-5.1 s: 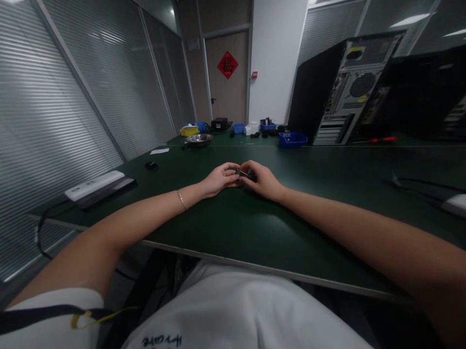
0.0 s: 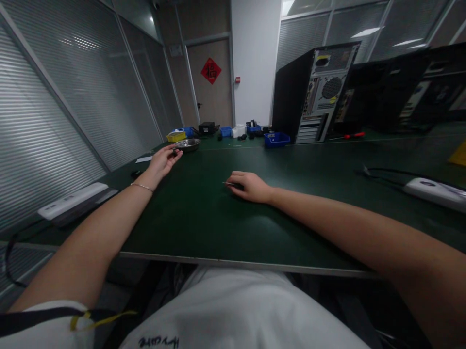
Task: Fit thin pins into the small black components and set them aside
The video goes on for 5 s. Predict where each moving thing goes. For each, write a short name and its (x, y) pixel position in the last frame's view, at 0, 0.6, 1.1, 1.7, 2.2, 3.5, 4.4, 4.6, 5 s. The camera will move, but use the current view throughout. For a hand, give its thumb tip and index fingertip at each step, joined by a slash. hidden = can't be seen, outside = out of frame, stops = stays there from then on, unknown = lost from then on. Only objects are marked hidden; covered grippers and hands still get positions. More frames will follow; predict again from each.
small black component: (174, 153) (133, 164) (156, 154) (230, 177) (229, 175) (207, 158) (121, 156) (142, 154) (220, 176)
left hand: (173, 152)/(172, 146) (133, 165)/(128, 159) (156, 156)/(155, 151) (229, 180)/(230, 171) (228, 178)/(230, 169) (208, 160)/(210, 152) (120, 153)/(120, 149) (141, 151)/(140, 149) (223, 179)/(225, 171)
right hand: (231, 189)/(226, 187) (229, 192)/(224, 191) (229, 189)/(224, 188) (231, 184)/(228, 177) (233, 181)/(229, 173) (230, 180)/(223, 168) (230, 186)/(223, 182) (229, 185)/(224, 181) (232, 181)/(230, 174)

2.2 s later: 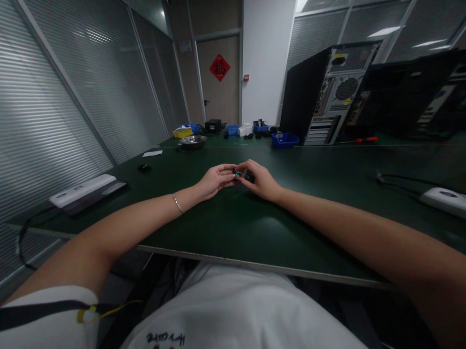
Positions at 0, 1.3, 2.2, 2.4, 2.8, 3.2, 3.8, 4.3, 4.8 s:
small black component: (237, 174) (215, 155) (130, 149) (150, 148) (227, 174) (230, 173) stops
left hand: (235, 177)/(237, 167) (215, 157)/(218, 149) (128, 146)/(129, 142) (149, 145)/(149, 143) (230, 178)/(232, 170) (231, 176)/(233, 170) (231, 176)/(234, 173) (230, 175)/(234, 172) (230, 175)/(231, 169)
right hand: (240, 180)/(237, 172) (237, 179)/(231, 166) (237, 184)/(230, 180) (236, 183)/(231, 179) (239, 179)/(237, 173) (242, 179)/(237, 175) stops

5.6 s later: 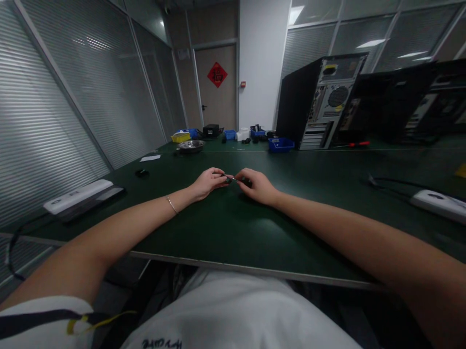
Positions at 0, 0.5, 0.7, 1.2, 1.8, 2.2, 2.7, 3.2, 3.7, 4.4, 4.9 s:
small black-handled screwdriver: (244, 181) (242, 182) (242, 181) (242, 180) (245, 183) (246, 182) (242, 179) (239, 184) (241, 188) (250, 173) (248, 172)
left hand: (227, 179)/(223, 173) (228, 181)/(231, 172) (228, 182)/(232, 172) (229, 181)/(233, 173) (230, 182)/(234, 178) (230, 181)/(235, 177) (223, 175)/(229, 170) (222, 175)/(226, 172) (222, 178)/(229, 174) (228, 179)/(231, 169) (231, 182)/(235, 175)
right hand: (240, 185)/(236, 182) (239, 185)/(235, 183) (239, 185)/(234, 182) (239, 183)/(235, 181) (242, 186)/(238, 184) (242, 184)/(239, 184) (240, 182)/(237, 180) (235, 189)/(231, 187) (240, 202)/(234, 197) (237, 176)/(239, 174) (237, 178)/(237, 175)

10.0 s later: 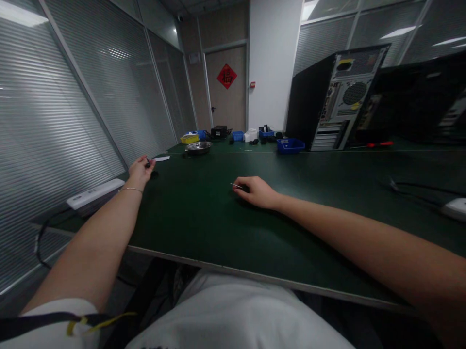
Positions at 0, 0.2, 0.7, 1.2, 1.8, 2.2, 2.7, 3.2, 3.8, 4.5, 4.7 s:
small black component: (148, 163) (148, 164) (150, 161) (159, 158) (202, 165) (234, 179) stops
left hand: (149, 161)/(146, 157) (148, 162)/(145, 159) (149, 159)/(147, 155) (159, 158)/(158, 153) (200, 163)/(203, 160) (233, 179)/(237, 172) (237, 183)/(237, 173) stops
right hand: (238, 193)/(233, 191) (237, 194)/(233, 194) (237, 196)/(232, 195) (236, 196)/(232, 195) (237, 193)/(233, 192) (239, 186)/(236, 177) stops

